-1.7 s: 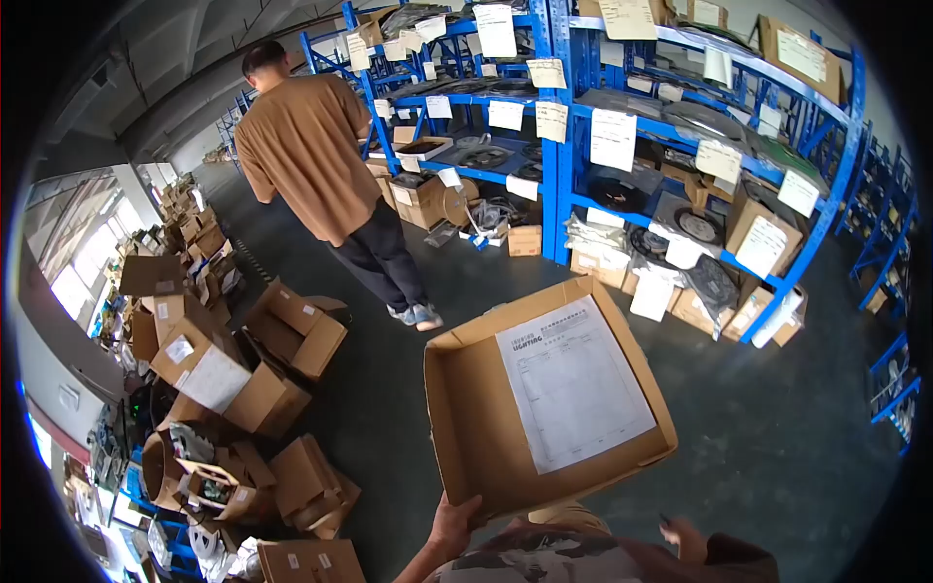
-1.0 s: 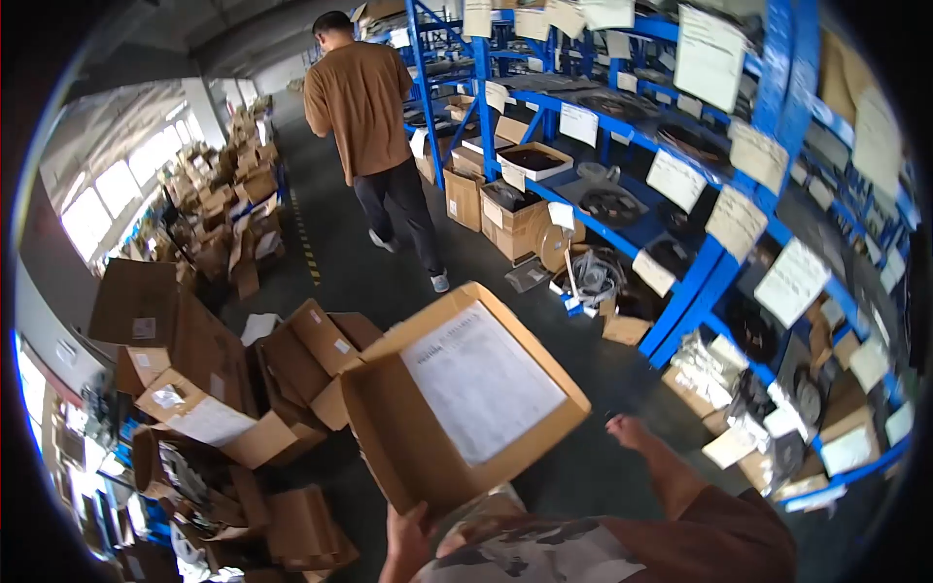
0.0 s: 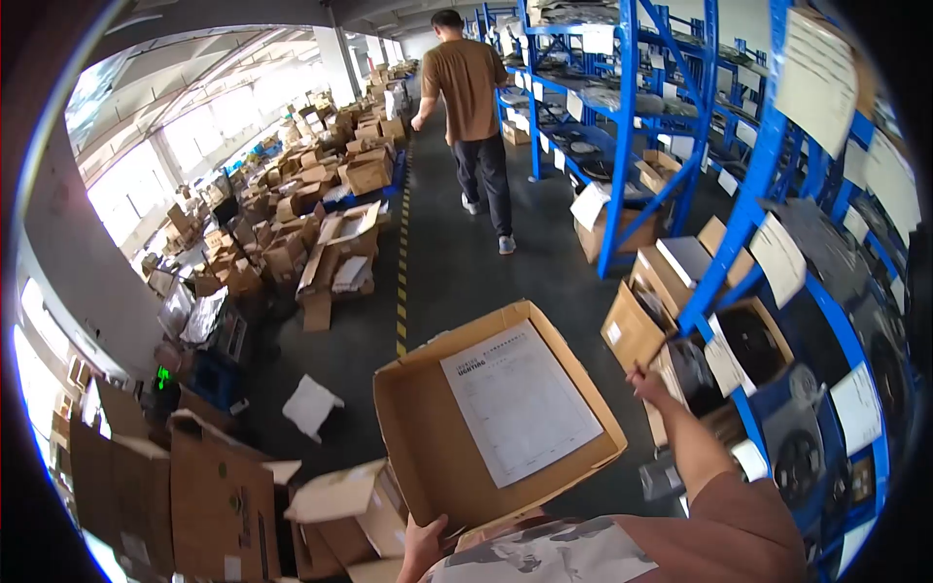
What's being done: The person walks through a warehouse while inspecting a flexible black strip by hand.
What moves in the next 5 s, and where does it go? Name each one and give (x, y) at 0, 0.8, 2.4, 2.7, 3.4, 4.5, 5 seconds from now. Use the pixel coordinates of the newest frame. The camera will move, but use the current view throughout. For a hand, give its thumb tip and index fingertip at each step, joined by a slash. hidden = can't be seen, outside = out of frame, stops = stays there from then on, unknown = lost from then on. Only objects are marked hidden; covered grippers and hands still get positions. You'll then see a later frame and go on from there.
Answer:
shallow cardboard box with printed sheet: (497, 418) (439, 173) (423, 96) (430, 91) (428, 83) (439, 73) (445, 72)
black pen: (639, 369) (525, 206) hidden hidden hidden hidden hidden
left hand: (444, 519)/(434, 500) (409, 196)/(406, 198) (409, 102)/(408, 103) (416, 97)/(416, 99) (417, 87)/(416, 88) (430, 76)/(429, 77) (437, 73)/(436, 74)
right hand: (632, 373)/(628, 374) (524, 207)/(526, 213) (469, 131)/(471, 134) (464, 119)/(466, 121) (453, 103)/(454, 105) (462, 93)/(462, 93) (459, 77)/(459, 79)

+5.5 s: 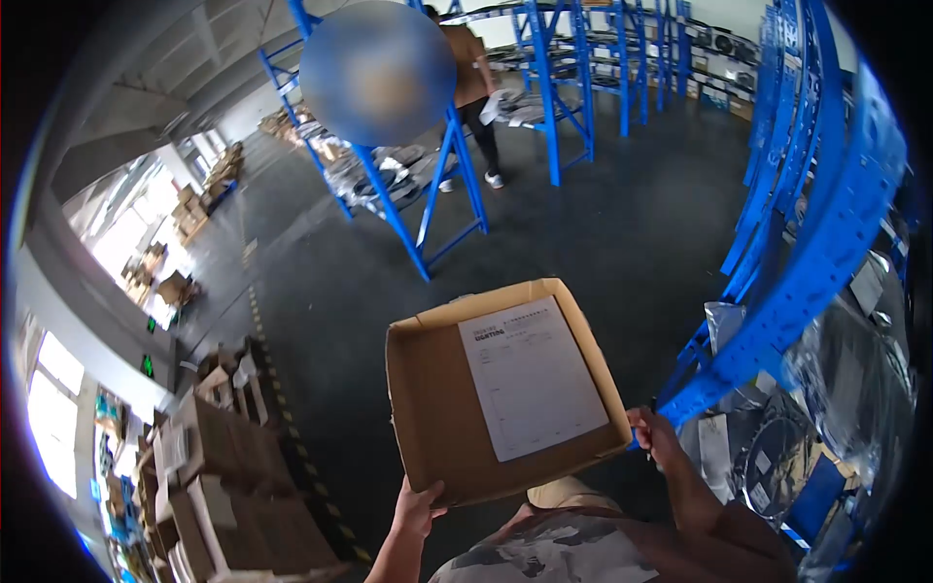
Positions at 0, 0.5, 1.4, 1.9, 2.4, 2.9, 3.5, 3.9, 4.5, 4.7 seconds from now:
shallow cardboard box with printed sheet: (506, 391) (496, 227) (546, 129) (533, 109) (537, 94) (537, 97) (569, 119) (574, 131) (568, 136) (566, 130)
black pen: (652, 423) (584, 239) (597, 144) (578, 118) (573, 107) (578, 106) (594, 141) (597, 163) (596, 178) (595, 173)
left hand: (441, 484)/(430, 465) (445, 272)/(441, 266) (515, 141)/(510, 139) (509, 118)/(502, 118) (511, 99)/(506, 99) (516, 99)/(510, 102) (535, 111)/(537, 114) (538, 121)/(540, 122) (528, 126)/(529, 125) (525, 123)/(526, 121)
right hand: (642, 407)/(628, 415) (577, 232)/(574, 241) (588, 144)/(592, 147) (570, 121)/(573, 122) (565, 109)/(569, 110) (572, 110)/(574, 110) (584, 144)/(589, 146) (586, 165)/(593, 167) (586, 178)/(591, 182) (583, 174)/(590, 177)

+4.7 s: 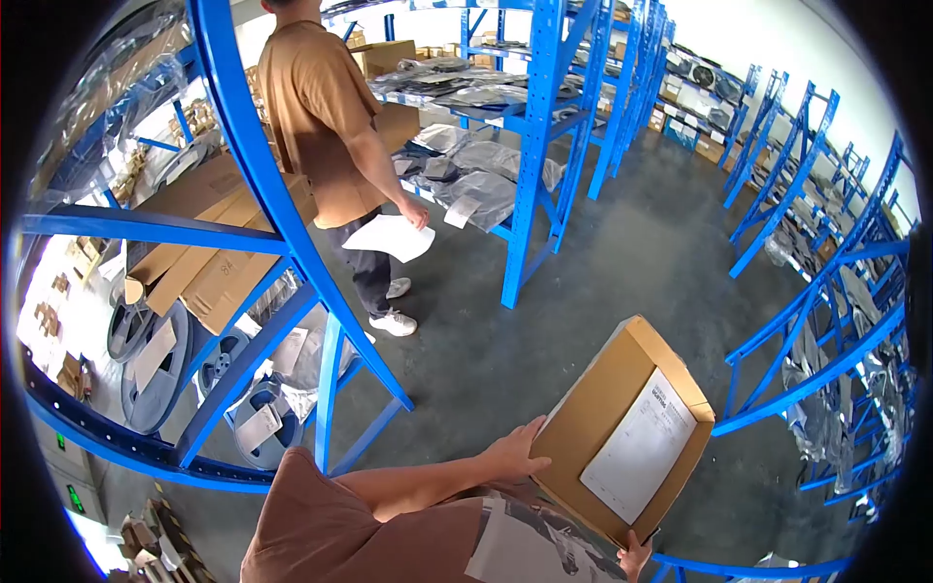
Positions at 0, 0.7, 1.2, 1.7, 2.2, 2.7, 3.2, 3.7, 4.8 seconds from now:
shallow cardboard box with printed sheet: (622, 430) (561, 379) (560, 390) (573, 425) (578, 435) (581, 430) (613, 450) (644, 478) (641, 557)
black pen: (652, 535) (630, 481) (624, 491) (621, 529) (624, 536) (632, 524) (637, 528) (582, 569) outside
left hand: (547, 462)/(540, 417) (481, 419)/(467, 380) (482, 426)/(468, 385) (493, 453)/(485, 410) (496, 464)/(487, 420) (507, 470)/(492, 427) (533, 482)/(534, 444) (595, 426)/(602, 413) (657, 458)/(669, 458)
right hand: (631, 532)/(639, 527) (606, 482)/(611, 474) (602, 492)/(609, 484) (599, 526)/(604, 521) (601, 537)/(610, 530) (609, 525)/(617, 515) (625, 531)/(634, 522) (573, 559)/(576, 561) (532, 582)/(528, 581)

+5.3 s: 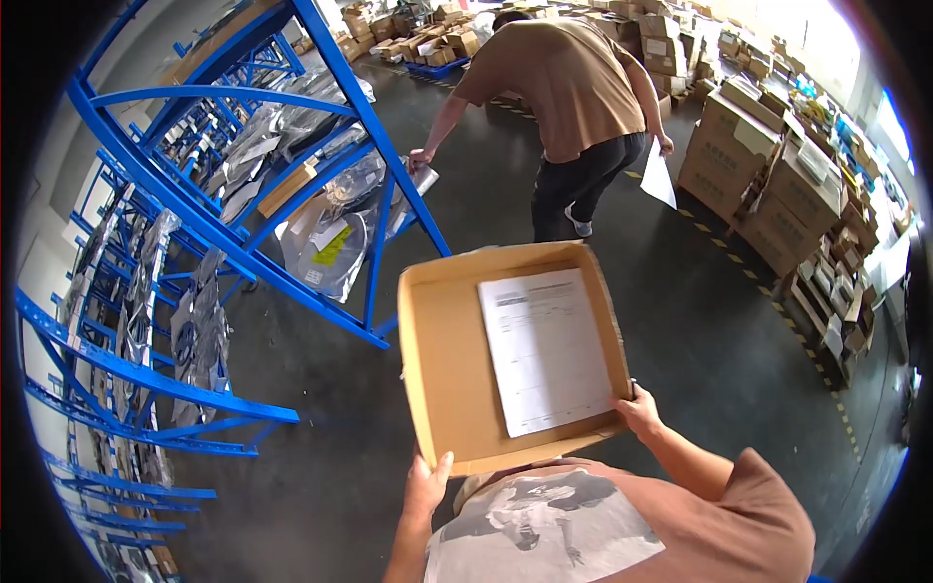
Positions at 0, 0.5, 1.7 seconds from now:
shallow cardboard box with printed sheet: (513, 357) (672, 306) (652, 209)
black pen: (634, 388) (739, 404) hidden
left hand: (448, 457)/(432, 439) (603, 346)/(587, 317) (701, 261)/(666, 270)
right hand: (614, 401)/(612, 388) (719, 402)/(722, 395) (709, 207)/(700, 203)

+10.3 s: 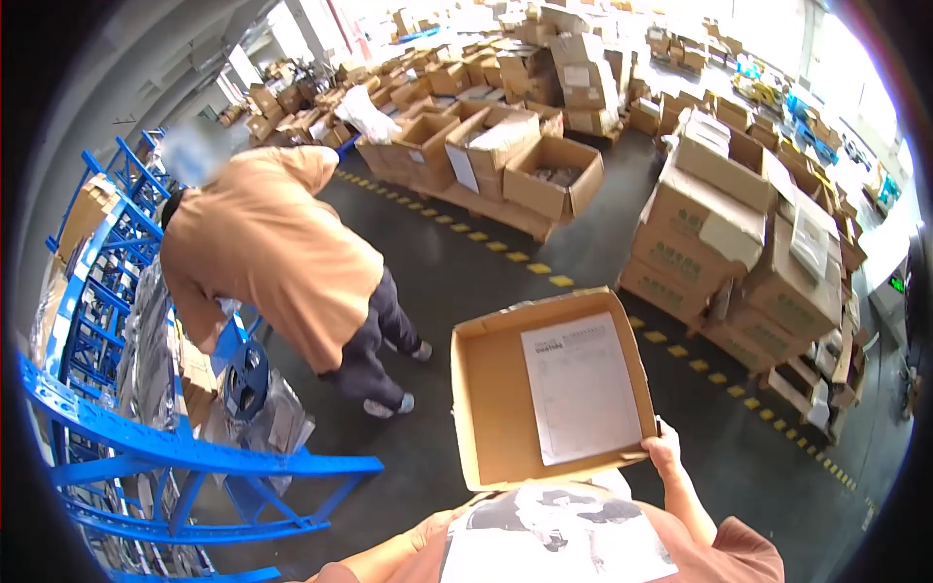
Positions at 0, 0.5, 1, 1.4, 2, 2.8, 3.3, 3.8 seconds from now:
shallow cardboard box with printed sheet: (551, 388) (583, 280) (517, 206) (474, 166) (389, 134) (326, 125) (291, 154) (259, 180)
black pen: (659, 427) (684, 283) (606, 193) (553, 143) (448, 107) (376, 103) (327, 127) (278, 154)
right hand: (646, 441)/(641, 417) (679, 300)/(670, 289) (603, 207)/(596, 200) (549, 154)/(544, 150) (449, 116)/(444, 115) (375, 110)/(372, 109) (328, 130)/(323, 133) (280, 156)/(276, 161)

